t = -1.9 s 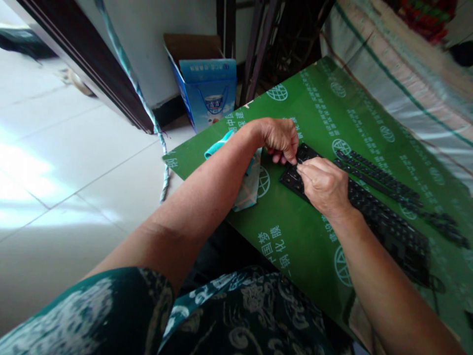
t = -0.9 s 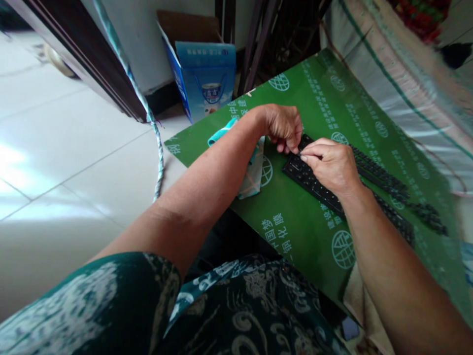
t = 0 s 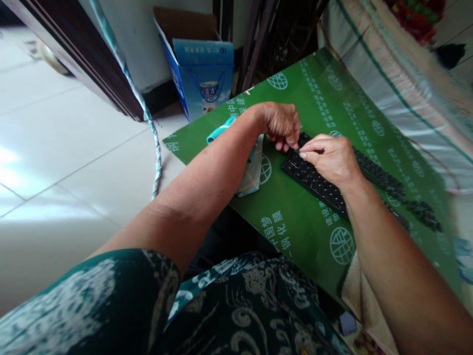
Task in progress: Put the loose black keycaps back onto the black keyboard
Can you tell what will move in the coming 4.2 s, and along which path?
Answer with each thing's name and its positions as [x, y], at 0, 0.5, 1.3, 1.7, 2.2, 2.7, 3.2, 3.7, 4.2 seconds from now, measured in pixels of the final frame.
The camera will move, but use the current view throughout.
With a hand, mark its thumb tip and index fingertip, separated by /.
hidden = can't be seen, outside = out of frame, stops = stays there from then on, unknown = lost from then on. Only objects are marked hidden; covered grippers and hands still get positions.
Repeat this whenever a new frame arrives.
right hand: [301, 152]/[298, 155] [301, 153]/[298, 155] [302, 155]/[297, 155] [301, 155]/[297, 155] [300, 155]/[296, 157] [299, 163]/[293, 159] [299, 164]/[291, 155] [307, 165]/[300, 156] [315, 161]/[309, 148]

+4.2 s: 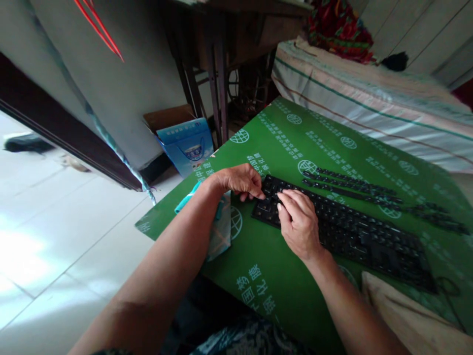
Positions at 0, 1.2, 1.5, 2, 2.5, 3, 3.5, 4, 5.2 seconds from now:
small black keycap: hidden hidden [319, 164] [319, 164] [319, 164] [319, 164] [319, 164] [316, 165] [299, 182]
left hand: [265, 200]/[257, 197] [267, 200]/[254, 194] [267, 198]/[252, 192] [268, 193]/[251, 188] [269, 192]/[251, 189] [266, 192]/[249, 189] [270, 186]/[250, 190] stops
right hand: [282, 206]/[274, 195] [303, 201]/[293, 192] [303, 199]/[294, 191] [303, 196]/[294, 187] [321, 187]/[312, 180] [345, 167]/[335, 164] [324, 166]/[320, 166] [316, 168]/[313, 166] [300, 186]/[299, 187]

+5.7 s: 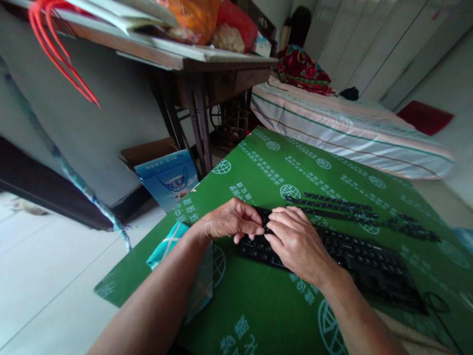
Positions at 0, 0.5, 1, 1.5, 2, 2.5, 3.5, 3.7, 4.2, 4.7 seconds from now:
small black keycap: [266, 229] [262, 223] [268, 224] [262, 236] [258, 237] [259, 236] [262, 236] hidden hidden hidden
left hand: [267, 234]/[263, 233] [267, 224]/[262, 227] [264, 218]/[260, 220] [252, 211]/[248, 199] [254, 231]/[257, 201] [259, 237]/[263, 204] [259, 238]/[264, 206] [261, 234]/[263, 204] [260, 238]/[263, 205] [260, 233]/[261, 204]
right hand: [269, 232]/[267, 232] [267, 228]/[262, 225] [274, 227]/[268, 222] [265, 238]/[264, 236] [263, 239]/[259, 238] [264, 238]/[259, 237] [268, 241]/[261, 236] [282, 234]/[274, 225] [287, 230]/[278, 222] [287, 226]/[278, 219]

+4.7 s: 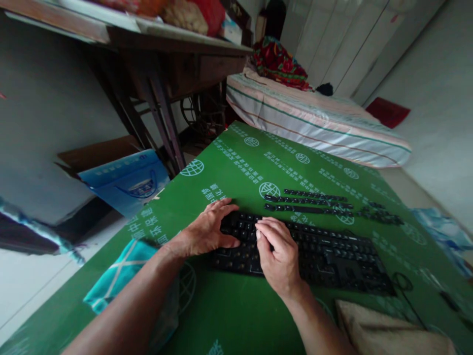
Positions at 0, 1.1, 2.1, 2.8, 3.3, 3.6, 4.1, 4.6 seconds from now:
small black keycap: [287, 191] [286, 190] [285, 188] [252, 242] [245, 246] stops
left hand: [237, 243]/[238, 209] [234, 225]/[234, 208] [235, 225]/[236, 209] [235, 230]/[238, 211] [236, 236]/[238, 211] [240, 243]/[240, 210] [243, 248]/[242, 211] [243, 242]/[241, 212]
right hand: [264, 233]/[254, 227] [289, 192]/[286, 191] [285, 192]/[284, 192] [254, 243]/[251, 245] [247, 247]/[246, 246] stops

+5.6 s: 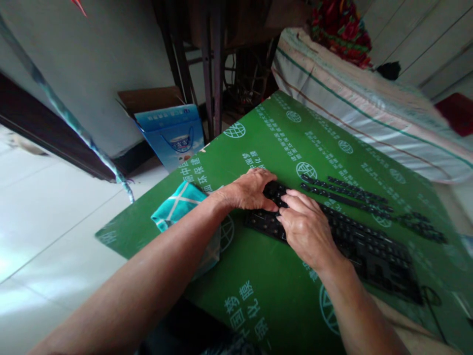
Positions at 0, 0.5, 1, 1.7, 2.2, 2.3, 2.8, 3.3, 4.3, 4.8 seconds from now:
right hand: [283, 214]/[276, 215] [279, 221]/[276, 210] [277, 225]/[276, 211] [279, 225]/[277, 215] [307, 217]/[301, 207] [310, 217]/[303, 207] [313, 213]/[305, 203] [339, 193]/[330, 188] [326, 178]/[323, 176] [326, 175]/[326, 175]

